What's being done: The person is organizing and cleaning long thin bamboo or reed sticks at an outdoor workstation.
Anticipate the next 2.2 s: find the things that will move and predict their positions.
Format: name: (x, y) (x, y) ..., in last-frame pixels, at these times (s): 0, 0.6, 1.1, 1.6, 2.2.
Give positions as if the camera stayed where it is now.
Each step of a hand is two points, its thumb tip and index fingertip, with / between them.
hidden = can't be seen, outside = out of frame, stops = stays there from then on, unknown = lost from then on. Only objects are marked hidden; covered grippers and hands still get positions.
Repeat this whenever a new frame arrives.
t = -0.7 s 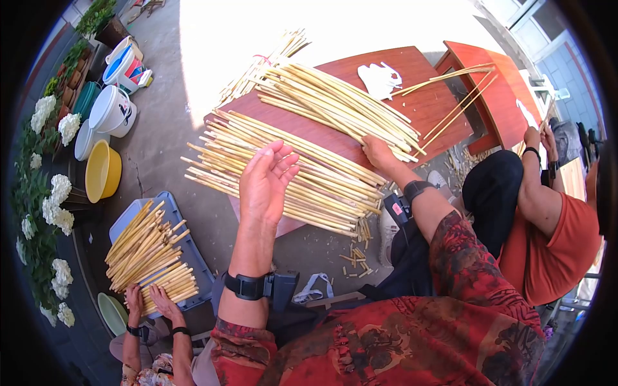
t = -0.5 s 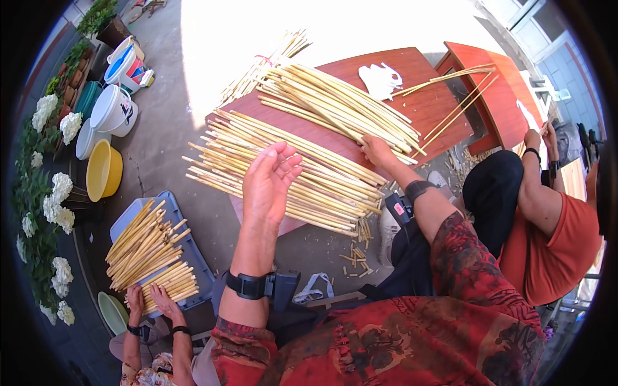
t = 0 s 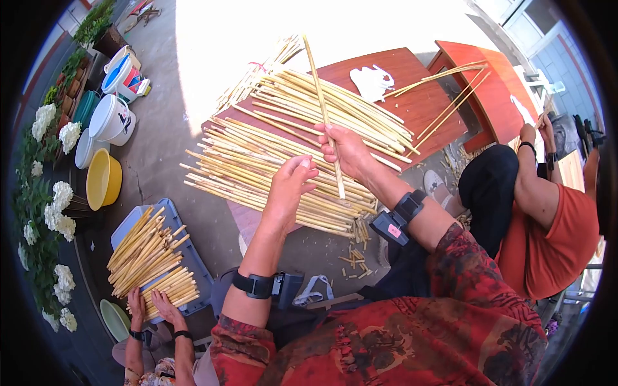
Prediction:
long pale reed stick: (324, 115) (392, 102) (405, 130) (396, 112) (390, 154)
left hand: (307, 162)/(312, 159) (337, 181)/(339, 186) (335, 197)/(330, 194) (327, 185)/(333, 188) (298, 182)/(297, 172)
right hand: (326, 128)/(316, 129) (348, 115)/(340, 115) (392, 97)/(381, 96) (353, 139)/(336, 139) (365, 164)/(360, 150)

